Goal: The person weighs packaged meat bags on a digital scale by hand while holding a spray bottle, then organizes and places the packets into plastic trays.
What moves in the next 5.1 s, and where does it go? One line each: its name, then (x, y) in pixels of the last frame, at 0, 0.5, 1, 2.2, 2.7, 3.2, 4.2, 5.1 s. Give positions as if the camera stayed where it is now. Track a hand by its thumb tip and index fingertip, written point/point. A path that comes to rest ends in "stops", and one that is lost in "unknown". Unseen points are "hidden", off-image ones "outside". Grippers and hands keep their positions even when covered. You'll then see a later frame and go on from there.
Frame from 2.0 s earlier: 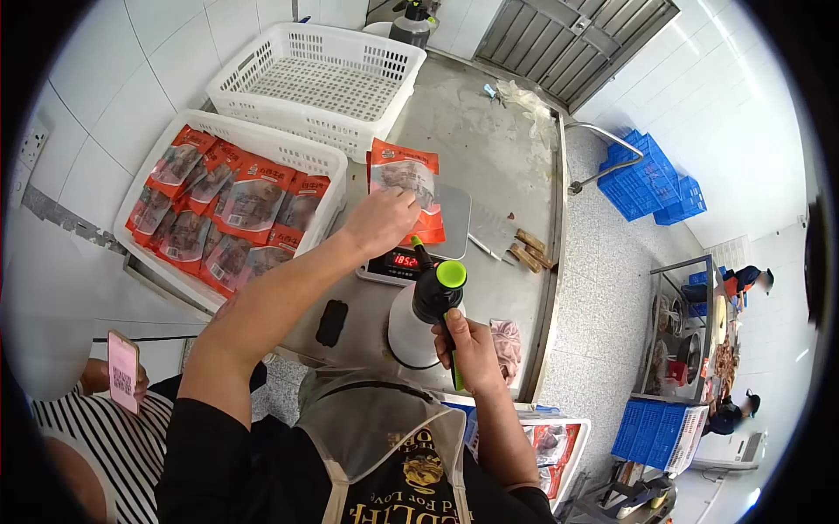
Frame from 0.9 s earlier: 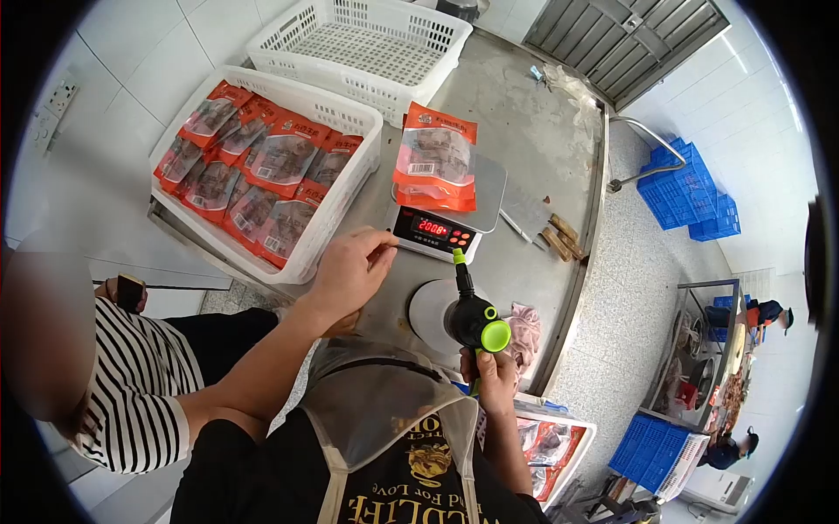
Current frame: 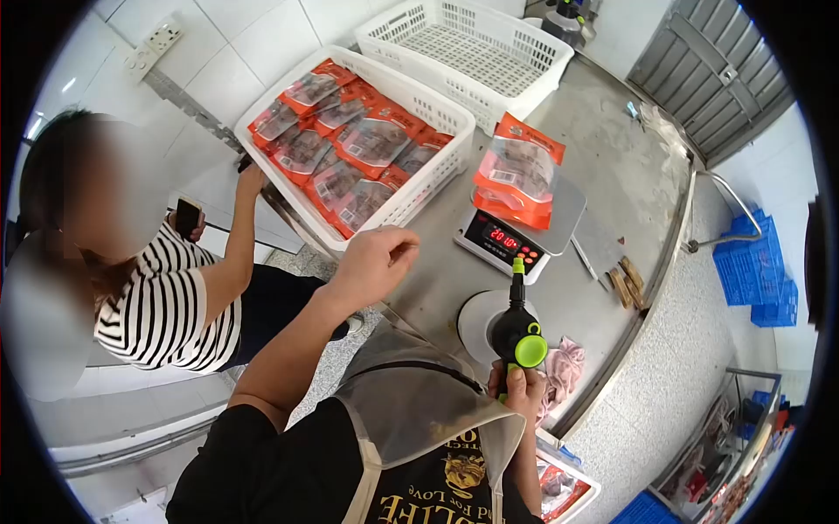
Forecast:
white spray bottle with black and green pump: (505, 330) (500, 328) (504, 315) (511, 326) (513, 328) (515, 313) (518, 329) (514, 330)
red meat bag: (376, 139) (376, 139) (381, 136) (396, 58) (540, 164) stops
left hand: (410, 249)/(412, 238) (365, 172)/(365, 163) (346, 155)/(353, 150) (393, 9)/(396, 9) (532, 196)/(528, 191) (528, 201)/(542, 180) (528, 166)/(551, 149) (468, 251)/(480, 247)
right hand: (516, 366)/(496, 367) (516, 368)/(497, 367) (517, 368)/(500, 371) (514, 370)/(499, 367) (509, 368)/(497, 373) (513, 348)/(495, 359) (508, 363)/(490, 363) unknown

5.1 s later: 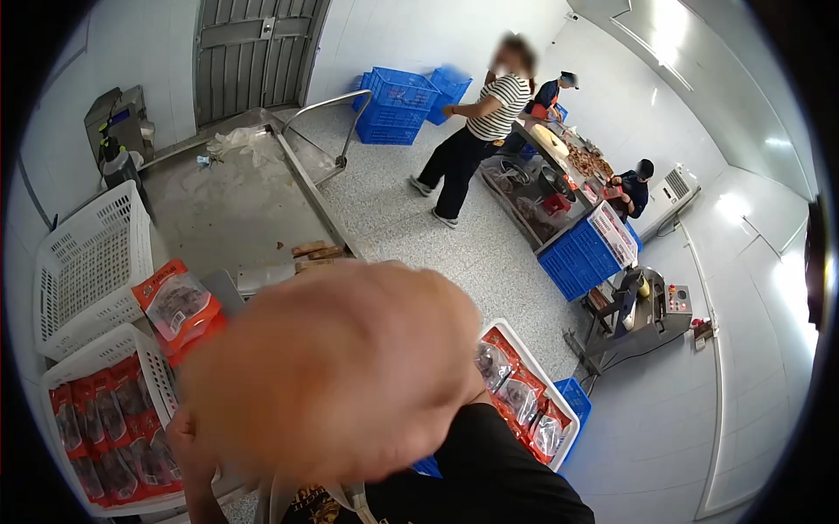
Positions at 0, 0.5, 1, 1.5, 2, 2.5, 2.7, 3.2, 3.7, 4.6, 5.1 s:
left hand: (203, 408)/(205, 398) (197, 414)/(199, 406) (201, 417)/(202, 409) (205, 419)/(204, 409) (203, 425)/(202, 414) (208, 427)/(207, 417) (207, 426)/(206, 417) (199, 437)/(198, 428) (193, 437)/(191, 429) (188, 434)/(190, 426) (186, 431)/(184, 425)
right hand: (320, 482)/(178, 315) (200, 421)/(122, 190) (202, 437)/(115, 113) (220, 404)/(146, 198) (285, 346)/(271, 336) (276, 352)/(263, 344) (271, 349)/(258, 344) (265, 353)/(252, 346) (167, 374)/(138, 311) (95, 446)/(62, 420) (115, 452)/(62, 413)

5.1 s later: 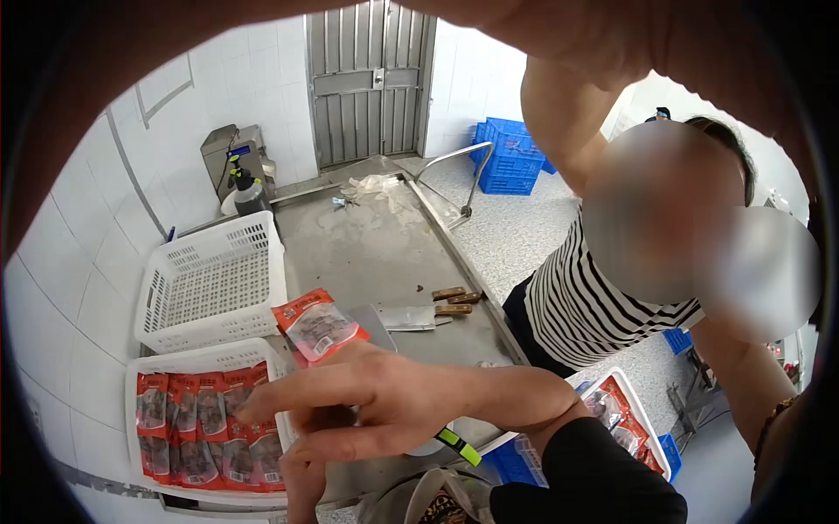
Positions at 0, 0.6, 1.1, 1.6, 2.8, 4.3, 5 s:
white spray bottle with black and green pump: (433, 443) (433, 443) (413, 425) (418, 424) (395, 412) (425, 413) (423, 415)
left hand: (318, 441)/(316, 436) (246, 455)/(236, 442) (282, 485)/(273, 446) (275, 479)/(264, 443) (327, 351)/(325, 350) (366, 398)/(368, 393) (300, 400)/(303, 391)
right hand: (311, 449)/(253, 410) (464, 390)/(458, 383) (458, 406)/(454, 404) (457, 415)/(452, 420) (413, 406)/(416, 429) (446, 426)/(449, 440) (445, 425)/(444, 440)

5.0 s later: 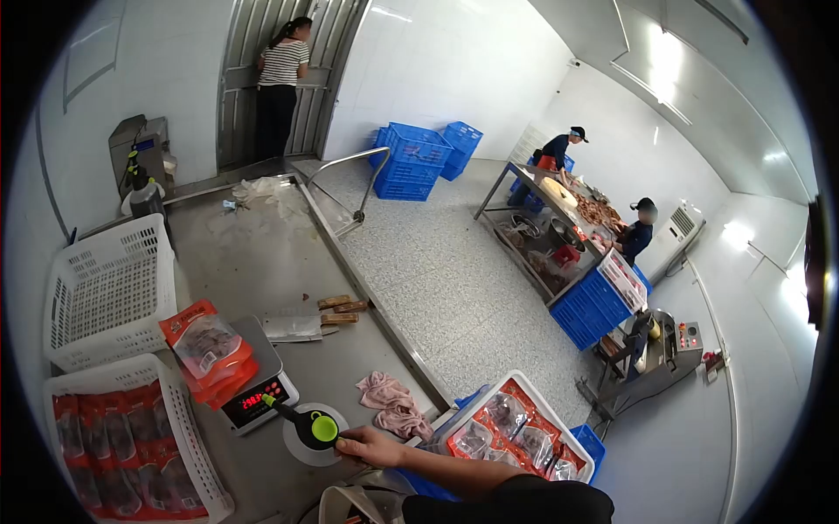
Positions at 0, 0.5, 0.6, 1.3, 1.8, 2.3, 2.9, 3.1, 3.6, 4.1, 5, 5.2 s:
white spray bottle with black and green pump: (315, 431) (312, 433) (313, 432) (312, 430) (297, 431) (312, 438) (309, 431) (289, 424) (294, 425) (286, 422) (296, 428) (304, 431)
left hand: (170, 428)/(170, 420) (164, 461)/(162, 457) (163, 456)/(162, 451) (203, 508)/(211, 497) (206, 417)/(205, 409) (111, 462)/(108, 436) outside/(120, 501) unknown
right hand: (337, 441)/(340, 456) (337, 443)/(342, 458) (337, 444)/(343, 458) (336, 443)/(342, 457) (320, 436)/(326, 454) (335, 445)/(337, 460) (324, 430)/(330, 450) (293, 409)/(309, 435) (308, 410)/(321, 434) (298, 408)/(312, 432) (316, 412)/(327, 433) (327, 415)/(337, 435)

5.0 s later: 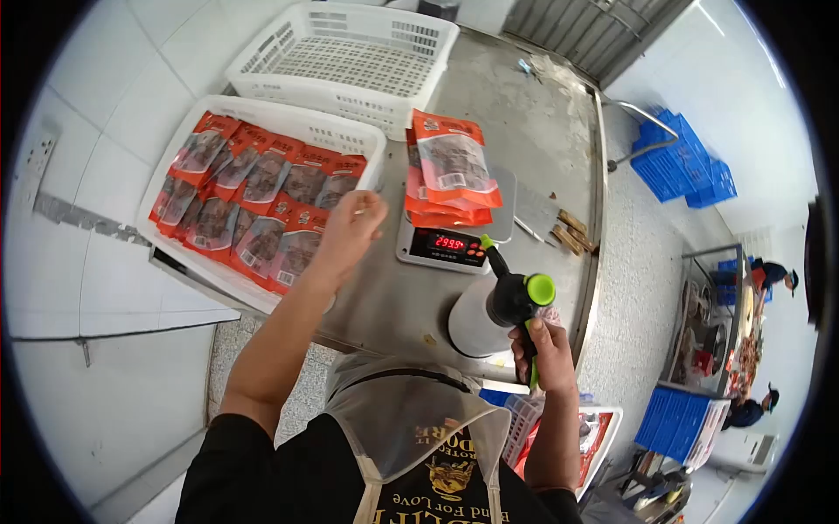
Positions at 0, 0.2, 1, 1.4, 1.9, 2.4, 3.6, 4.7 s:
white spray bottle with black and green pump: (496, 312) (497, 320) (499, 317) (496, 329) (500, 330) (501, 329) (511, 334) (525, 309)
red meat bag: (455, 161) (455, 161) (455, 161) (455, 163) (439, 237) (407, 319) stops
red meat bag: (298, 253) (298, 253) (298, 253) (298, 253) (298, 253) (298, 253) (443, 144) (478, 179)
left hand: (382, 203)/(380, 201) (413, 186)/(397, 183) (405, 189)/(392, 186) (449, 190)/(428, 190) (428, 265)/(435, 261) (384, 348)/(378, 343) (411, 121)/(426, 123) (484, 189)/(487, 185)
right hand: (536, 318)/(515, 339) (543, 329)/(518, 347) (549, 337)/(522, 348) (545, 360)/(527, 356) (548, 361)/(535, 342) (551, 362)/(532, 351) (541, 365)/(518, 364) (543, 305)/(523, 329)

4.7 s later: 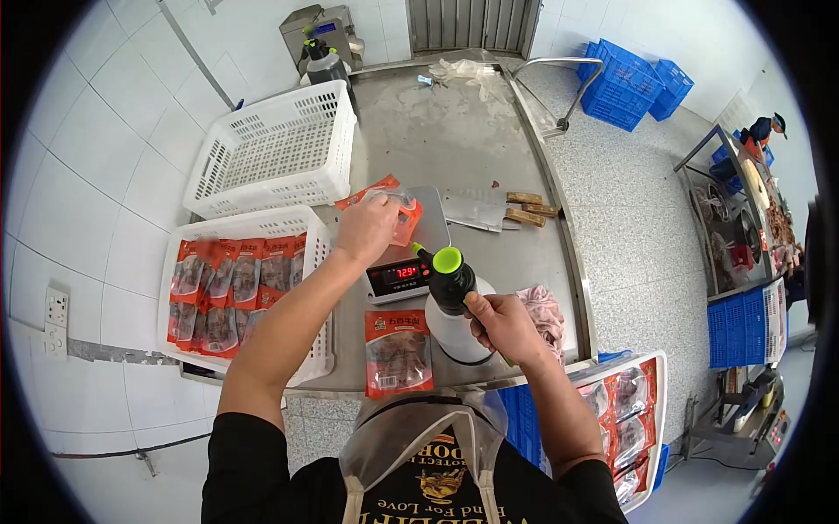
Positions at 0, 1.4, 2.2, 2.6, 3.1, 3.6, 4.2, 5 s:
white spray bottle with black and green pump: (458, 305) (464, 312) (435, 284) (451, 292) (481, 316) (460, 301) (449, 289) (473, 305)
red meat bag: hidden (280, 310) (281, 307) (281, 303) (279, 301) (280, 324) (288, 334) (224, 281)
left hand: (390, 216)/(391, 212) (263, 334)/(271, 317) (267, 339)/(273, 319) (275, 343)/(284, 325) (260, 323)/(263, 314) (277, 328)/(272, 340) (280, 333)/(282, 344) (202, 282)/(193, 281)
right hand: (470, 294)/(469, 323) (484, 293)/(487, 325) (446, 246)/(457, 282) (477, 270)/(480, 304) (516, 320)/(506, 341) (474, 277)/(482, 310) (449, 255)/(464, 289) (487, 288)/(496, 321)

